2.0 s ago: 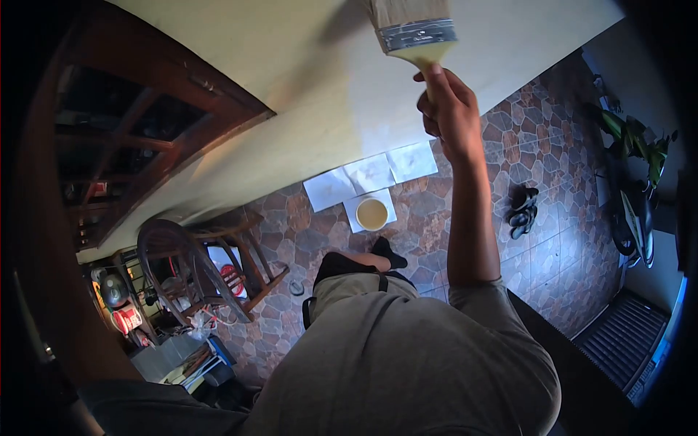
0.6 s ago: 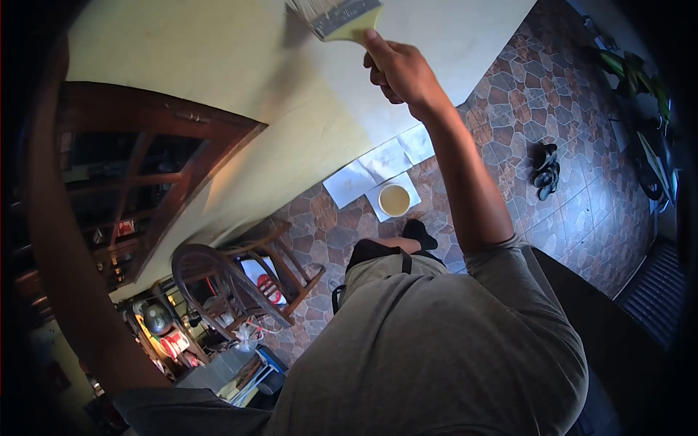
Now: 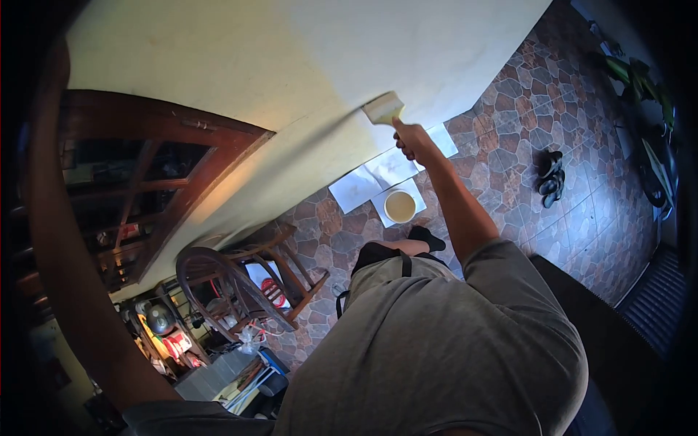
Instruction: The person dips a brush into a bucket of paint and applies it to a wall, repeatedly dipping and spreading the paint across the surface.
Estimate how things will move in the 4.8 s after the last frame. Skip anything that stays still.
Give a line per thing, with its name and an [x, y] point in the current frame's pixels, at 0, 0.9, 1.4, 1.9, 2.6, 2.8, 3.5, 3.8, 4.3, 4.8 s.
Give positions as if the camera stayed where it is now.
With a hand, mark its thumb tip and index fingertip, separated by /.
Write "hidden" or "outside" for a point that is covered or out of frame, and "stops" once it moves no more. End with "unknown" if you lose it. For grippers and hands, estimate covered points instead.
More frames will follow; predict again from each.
wide paintbrush with pale yellow handle: [390, 116] [431, 94] [427, 79] [402, 102] [405, 121] [404, 96] [393, 138] [381, 97] [383, 117] [388, 122]
right hand: [394, 118]/[396, 139] [424, 107]/[425, 117] [431, 97]/[435, 106] [404, 102]/[407, 128] [408, 115]/[411, 139] [404, 98]/[408, 125] [390, 132]/[395, 152] [388, 98]/[391, 129] [387, 121]/[385, 145] [387, 128]/[387, 143]

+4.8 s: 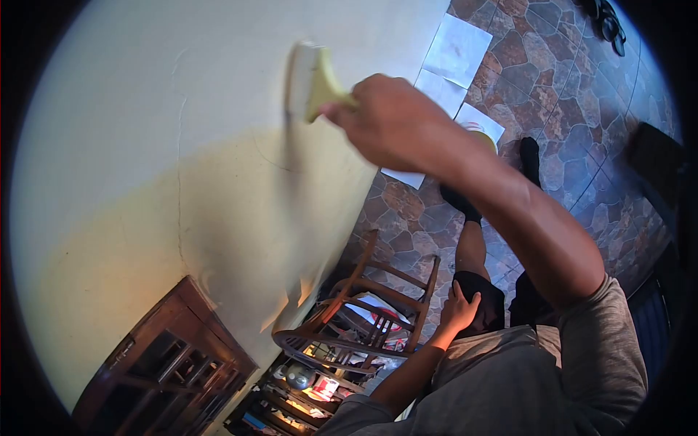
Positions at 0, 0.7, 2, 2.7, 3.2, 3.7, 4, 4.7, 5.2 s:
wide paintbrush with pale yellow handle: [325, 92] [386, 81] [380, 94] [402, 93] [412, 92] [389, 96] [428, 94] [408, 92] [418, 89]
left hand: [478, 294]/[453, 279] [465, 292]/[454, 284] [473, 265]/[455, 257] [475, 265]/[460, 254] [469, 258]/[455, 249] [474, 259]/[463, 247] [459, 244]/[448, 235] [471, 234]/[466, 224] [519, 255]/[517, 252]
right hand: [331, 110]/[366, 130] [396, 89]/[414, 106] [383, 99]/[406, 121] [405, 95]/[424, 114] [410, 96]/[423, 109] [404, 98]/[417, 119] [428, 95]/[438, 106] [416, 96]/[425, 112] [419, 92]/[435, 107]

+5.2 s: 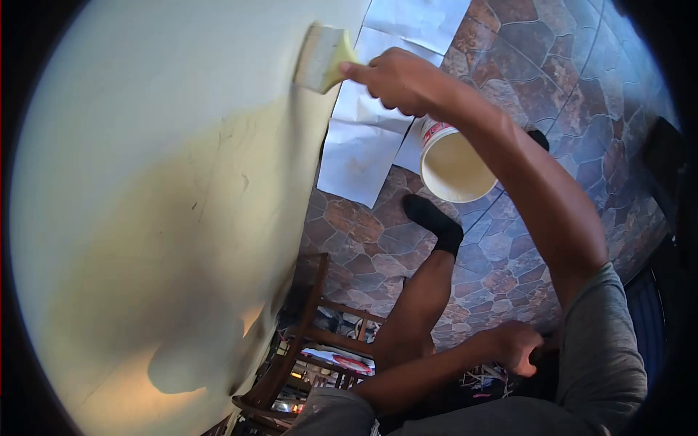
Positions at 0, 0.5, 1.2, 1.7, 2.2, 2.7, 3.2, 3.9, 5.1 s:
wide paintbrush with pale yellow handle: [339, 62] [356, 67] [264, 157] [366, 62] [381, 71] [374, 72] [357, 71] [387, 61] [361, 72]
left hand: [526, 365]/[523, 351] [496, 334]/[496, 314] [482, 290]/[490, 268] [470, 297]/[477, 278] [466, 290]/[466, 275] [460, 291]/[466, 268] [459, 286]/[461, 264] [459, 282]/[462, 259] [459, 279]/[464, 257]
right hand: [342, 69]/[385, 99] [360, 68]/[398, 90] [363, 66]/[349, 113] [373, 65]/[393, 79] [381, 72]/[392, 81] [384, 76]/[397, 83] [370, 74]/[383, 83] [389, 67]/[400, 75] [394, 68]/[399, 76]

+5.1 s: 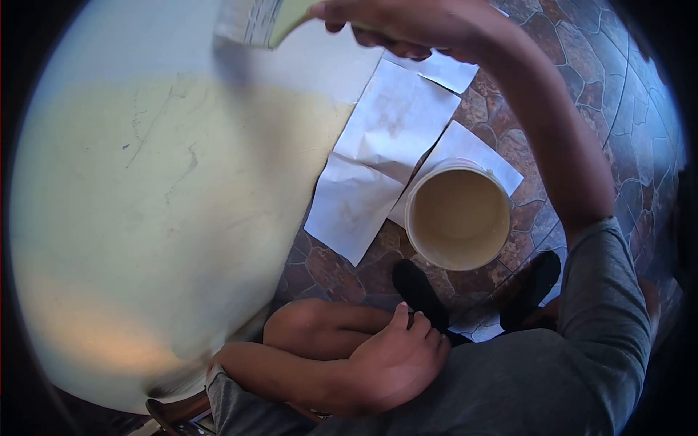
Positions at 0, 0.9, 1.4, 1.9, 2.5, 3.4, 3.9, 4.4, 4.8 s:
wide paintbrush with pale yellow handle: [289, 15] [344, 63] [339, 60] [394, 92] [258, 57] [256, 23] [351, 79] [218, 15] [358, 73]
left hand: [421, 365]/[437, 336] [423, 378]/[440, 349] [413, 361]/[424, 336] [418, 365]/[430, 338] [422, 368]/[437, 339] [424, 378]/[429, 356] stops
right hand: [322, 6]/[349, 35] [342, 68]/[357, 81] [348, 68]/[371, 85] [395, 98]/[408, 112] [288, 33]/[315, 68] [279, 19]/[311, 45] [361, 83]/[383, 102] [238, 14]/[293, 42] [367, 79]/[389, 97]

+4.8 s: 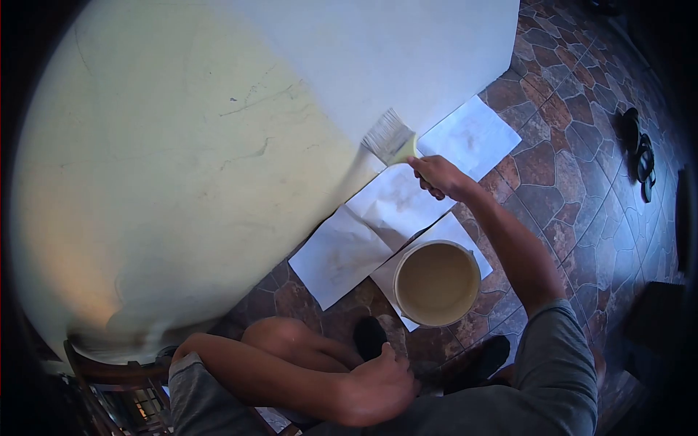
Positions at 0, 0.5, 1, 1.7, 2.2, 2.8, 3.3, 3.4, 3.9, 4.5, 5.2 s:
wide paintbrush with pale yellow handle: [405, 150] [372, 50] [422, 160] [381, 124] [389, 112] [423, 100] [457, 82] [424, 94] [478, 82] [459, 84] [405, 107]
left hand: [393, 396]/[398, 381] [390, 392]/[398, 375] [391, 395]/[402, 378] [392, 401]/[409, 380] [391, 389]/[405, 371] [397, 387]/[408, 368] [396, 391]/[409, 372] [396, 390]/[406, 373] [397, 391]/[403, 376] stops
right hand: [409, 157]/[418, 177] [389, 72]/[400, 107] [422, 160]/[428, 179] [402, 137]/[412, 140] [404, 143]/[407, 148] [431, 128]/[433, 132] [451, 107]/[455, 112] [431, 119]/[435, 124] [467, 103]/[469, 107] [457, 108]/[458, 110] [419, 125]/[426, 123]

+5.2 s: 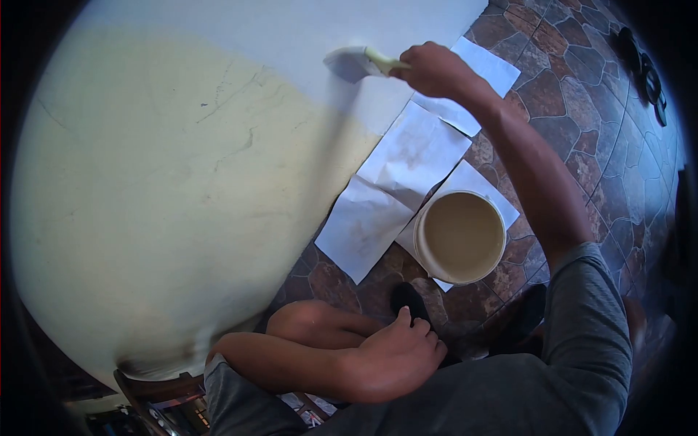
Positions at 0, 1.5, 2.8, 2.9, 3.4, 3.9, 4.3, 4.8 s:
wide paintbrush with pale yellow handle: [378, 62] [380, 74] [371, 36] [341, 82] [402, 2] [288, 82] outside [285, 17]
left hand: [416, 363]/[425, 343] [419, 360]/[434, 339] [419, 358]/[426, 343] [417, 355]/[423, 341] [413, 363]/[418, 350] [411, 360]/[414, 350] [406, 357]/[408, 347] [408, 356]/[410, 346]
right hand: [397, 76]/[407, 72] [400, 84]/[407, 85] [388, 61]/[396, 66] [366, 104]/[374, 106] [413, 10]/[426, 14] [328, 85]/[339, 83] outside [306, 25]/[332, 24]

